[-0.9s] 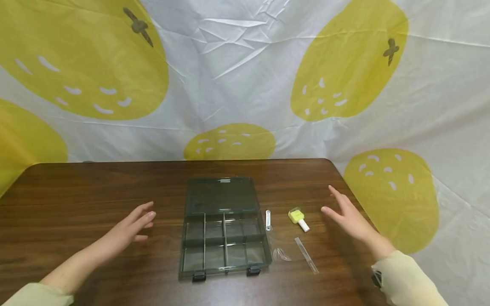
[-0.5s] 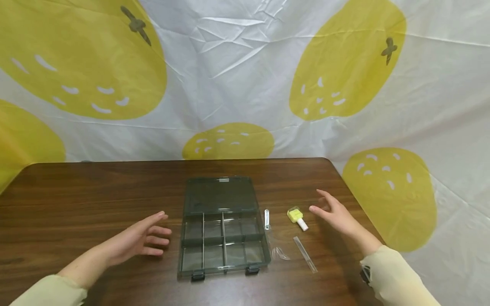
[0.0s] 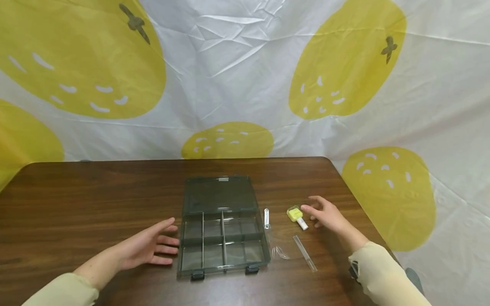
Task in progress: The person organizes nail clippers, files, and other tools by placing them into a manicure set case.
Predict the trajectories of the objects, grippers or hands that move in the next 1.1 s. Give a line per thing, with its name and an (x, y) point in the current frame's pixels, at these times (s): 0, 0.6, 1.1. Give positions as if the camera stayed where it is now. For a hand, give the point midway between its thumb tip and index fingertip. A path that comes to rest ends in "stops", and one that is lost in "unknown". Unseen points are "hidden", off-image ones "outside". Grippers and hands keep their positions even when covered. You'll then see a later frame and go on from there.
left hand: (182, 220) (190, 235) (189, 236)
right hand: (304, 199) (293, 209) (293, 211)

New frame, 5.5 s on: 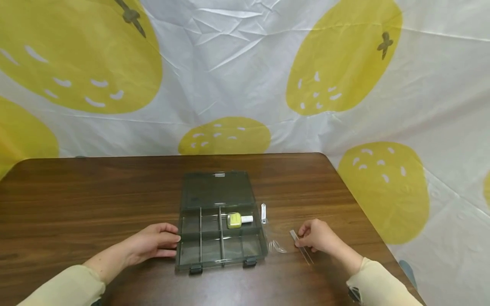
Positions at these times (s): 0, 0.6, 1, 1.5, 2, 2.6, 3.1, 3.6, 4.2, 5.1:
glass nail file: (302, 247) (300, 243) (302, 243) (300, 237) (293, 228) (276, 224) (253, 235) (242, 248) stops
right hand: (297, 236) (297, 239) (297, 235) (295, 228) (290, 220) (272, 216) (250, 225) (246, 225) (263, 198) (264, 204)

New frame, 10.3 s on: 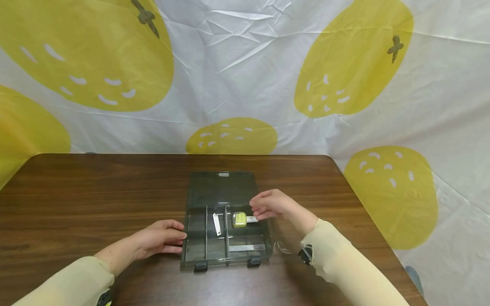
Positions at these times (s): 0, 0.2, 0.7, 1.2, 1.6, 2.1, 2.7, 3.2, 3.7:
clear false nail tip: (281, 247) (281, 247) (281, 247) (281, 247) (280, 244) (279, 242) (279, 233) (269, 226) (248, 226)
right hand: (254, 201) (264, 202) (284, 216) (283, 234) (282, 238) (282, 237) (283, 226) (274, 221) (253, 223)

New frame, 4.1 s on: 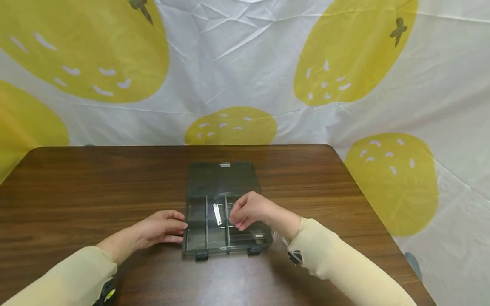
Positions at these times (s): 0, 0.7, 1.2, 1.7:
clear false nail tip: (229, 221) (219, 227) (216, 233) (216, 233)
right hand: (235, 217) (225, 222) (242, 216) (277, 216)

